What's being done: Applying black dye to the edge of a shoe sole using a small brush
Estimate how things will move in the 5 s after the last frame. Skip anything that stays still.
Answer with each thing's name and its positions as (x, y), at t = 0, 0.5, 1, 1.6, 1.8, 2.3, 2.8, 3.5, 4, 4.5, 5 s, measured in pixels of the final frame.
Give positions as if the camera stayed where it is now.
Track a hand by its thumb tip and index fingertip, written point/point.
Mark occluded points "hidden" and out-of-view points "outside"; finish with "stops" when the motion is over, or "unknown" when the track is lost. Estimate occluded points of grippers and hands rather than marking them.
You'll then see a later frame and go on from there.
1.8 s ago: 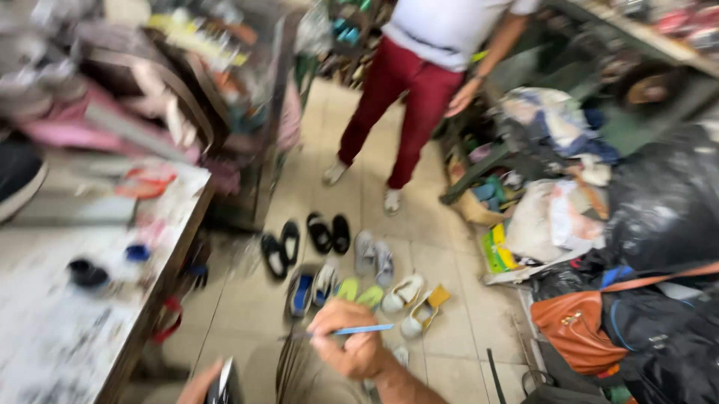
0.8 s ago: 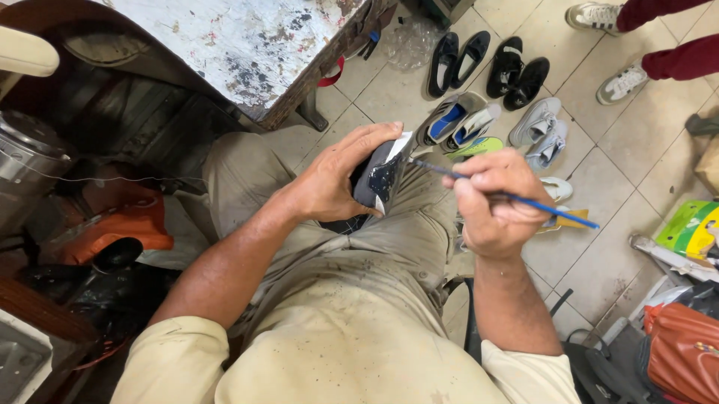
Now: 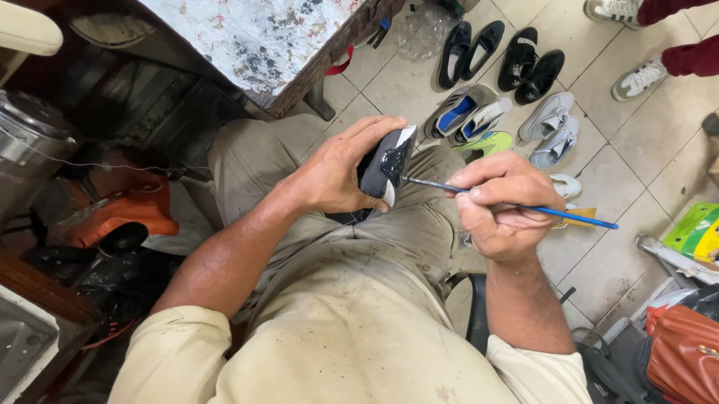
small blue paintbrush: (509, 203) (511, 210) (508, 215) (496, 230) (503, 222) (507, 204) (511, 198) (504, 213) (496, 225) (493, 225) (479, 229)
black sneaker with white sole: (382, 168) (382, 171) (382, 171) (381, 169) (382, 171) (381, 172) (378, 169) (361, 157) (353, 154) (344, 157) (340, 162)
left hand: (389, 216)/(403, 123) (387, 216)/(404, 122) (384, 217)/(403, 122) (381, 215)/(402, 124) (380, 216)/(403, 126) (390, 217)/(406, 137) (395, 191)/(407, 141) (372, 169)/(407, 147) (376, 169)/(406, 154) (380, 173)/(406, 156) (384, 175)/(399, 164)
right hand: (456, 194)/(475, 203) (451, 195)/(470, 211) (448, 196)/(467, 212) (444, 202)/(453, 224) (449, 203)/(462, 222) (456, 196)/(474, 203) (467, 188)/(485, 192) (463, 203)/(480, 207) (455, 214)/(470, 216) (450, 210)/(464, 213) (437, 216)/(446, 222)

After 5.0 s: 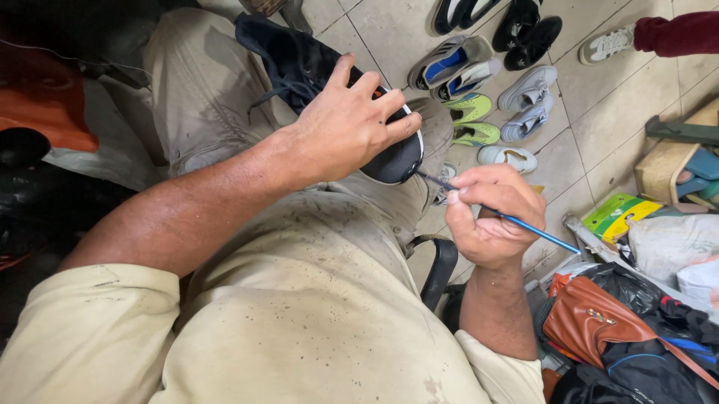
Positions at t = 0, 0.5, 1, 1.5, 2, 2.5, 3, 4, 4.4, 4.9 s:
small blue paintbrush: (498, 212) (485, 217) (495, 219) (493, 220) (497, 221) (488, 223) (524, 198) (511, 226) (533, 208) (537, 203)
black sneaker with white sole: (337, 99) (334, 109) (343, 125) (343, 125) (350, 124) (349, 125) (378, 110) (372, 91) (377, 92) (382, 91)
left hand: (387, 127)/(409, 116) (366, 140)/(404, 121) (352, 160)/(406, 125) (353, 161)/(408, 120) (351, 173)/(411, 112) (351, 169)/(408, 114) (371, 167)/(430, 92) (383, 115)/(434, 100) (374, 126)/(423, 104) (384, 121)/(427, 114)
right hand: (452, 189)/(461, 198) (443, 195)/(450, 207) (451, 195)/(460, 207) (452, 196)/(460, 206) (456, 199)/(461, 207) (451, 194)/(455, 205) (486, 169)/(495, 182) (467, 198)/(477, 209) (492, 185)/(508, 191) (496, 182)/(515, 189)

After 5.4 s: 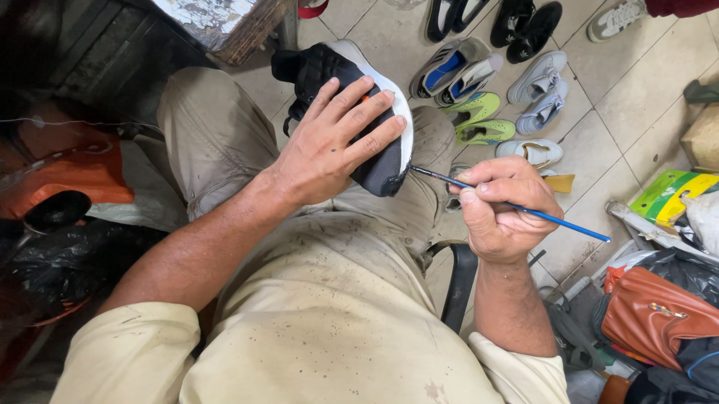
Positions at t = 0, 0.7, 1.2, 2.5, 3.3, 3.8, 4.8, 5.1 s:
small blue paintbrush: (509, 203) (490, 222) (478, 215) (488, 217) (476, 225) (477, 219) (505, 192) (495, 220)
black sneaker with white sole: (352, 113) (342, 116) (330, 126) (361, 155) (361, 151) (361, 150) (365, 153) (363, 143)
left hand: (360, 137)/(398, 123) (368, 138)/(400, 120) (365, 144)/(396, 122) (350, 206)/(397, 113) (350, 200)/(392, 107) (349, 200)/(390, 109) (363, 201)/(401, 122) (381, 183)/(402, 118)
right hand: (466, 190)/(483, 191) (444, 204)/(456, 211) (434, 198)/(442, 205) (432, 193)/(445, 210) (427, 198)/(434, 218) (428, 193)/(435, 210) (462, 171)/(473, 184) (443, 202)/(459, 215)

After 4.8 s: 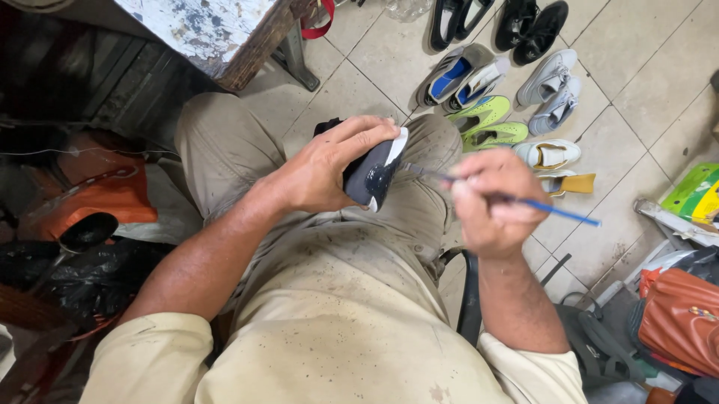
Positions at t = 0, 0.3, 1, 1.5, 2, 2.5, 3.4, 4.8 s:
small blue paintbrush: (501, 195) (492, 224) (490, 219) (545, 199) hidden hidden outside hidden
black sneaker with white sole: (365, 164) (362, 155) (333, 140) (356, 168) (375, 157) (377, 180) outside outside
left hand: (367, 211)/(397, 132) (383, 192)/(398, 128) (356, 160)/(399, 133) (362, 208)/(386, 120) (289, 227)/(362, 51) (321, 150)/(365, 4) (294, 215)/(283, 169) outside
right hand: (457, 177)/(469, 189) (440, 208)/(455, 220) (438, 196)/(452, 210) (503, 193)/(496, 191) (442, 187)/(423, 160) (476, 243)/(480, 244) outside unknown

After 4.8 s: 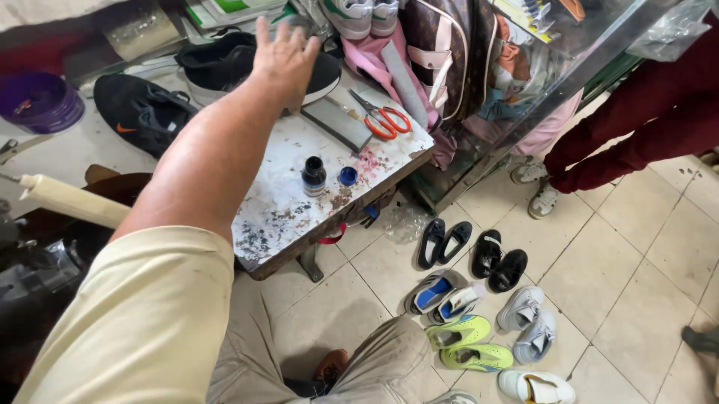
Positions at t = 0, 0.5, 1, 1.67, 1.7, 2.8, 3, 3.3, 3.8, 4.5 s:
small blue paintbrush: hidden hidden hidden outside outside (455, 385) (449, 397) (449, 399) (446, 397) (444, 393)
black sneaker with white sole: (249, 70) (276, 35) (488, 312) (358, 338) (358, 337) (353, 345) (354, 344) (349, 345) (339, 335) (330, 340)
left hand: (293, 104)/(316, 39) (309, 59)/(327, 10) (497, 355)/(528, 216) (354, 391)/(381, 313) (354, 391)/(380, 313) (357, 400)/(367, 316) (353, 400)/(369, 315) (348, 396)/(370, 314) (335, 388)/(370, 318) (330, 391)/(369, 320)

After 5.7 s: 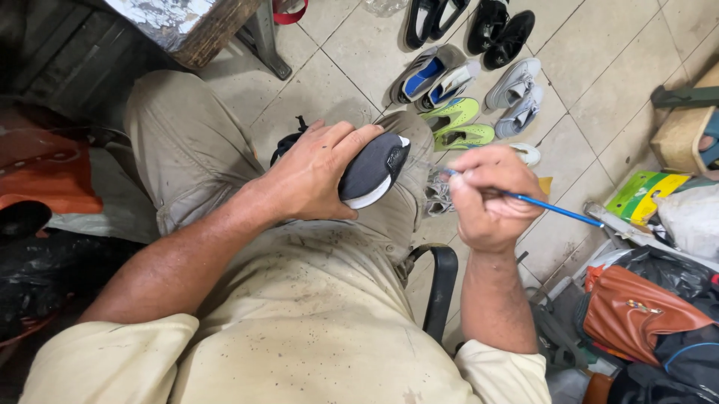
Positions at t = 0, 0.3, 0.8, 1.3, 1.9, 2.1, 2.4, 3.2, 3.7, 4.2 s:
small blue paintbrush: (519, 196) (497, 208) (485, 219) (483, 216) (495, 209) (490, 211) (502, 203) (496, 199) (499, 206) (490, 224)
black sneaker with white sole: (354, 166) (355, 168) (350, 162) (346, 162) (342, 157) (335, 152) (336, 151) (350, 159) (349, 159) (345, 157)
left hand: (349, 219)/(383, 125) (351, 221)/(382, 125) (352, 217)/(378, 123) (351, 216)/(373, 123) (344, 209)/(377, 127) (342, 199)/(378, 131) (342, 196)/(377, 136) (359, 193)/(376, 149) (358, 195)/(377, 150) (344, 209)/(379, 147)
right hand: (449, 180)/(461, 192) (442, 187)/(455, 199) (429, 192)/(438, 208) (431, 187)/(435, 205) (438, 178)/(446, 193) (431, 185)/(440, 199) (438, 181)/(448, 194) (454, 189)/(470, 194) (452, 196)/(467, 199) (427, 211)/(443, 220)

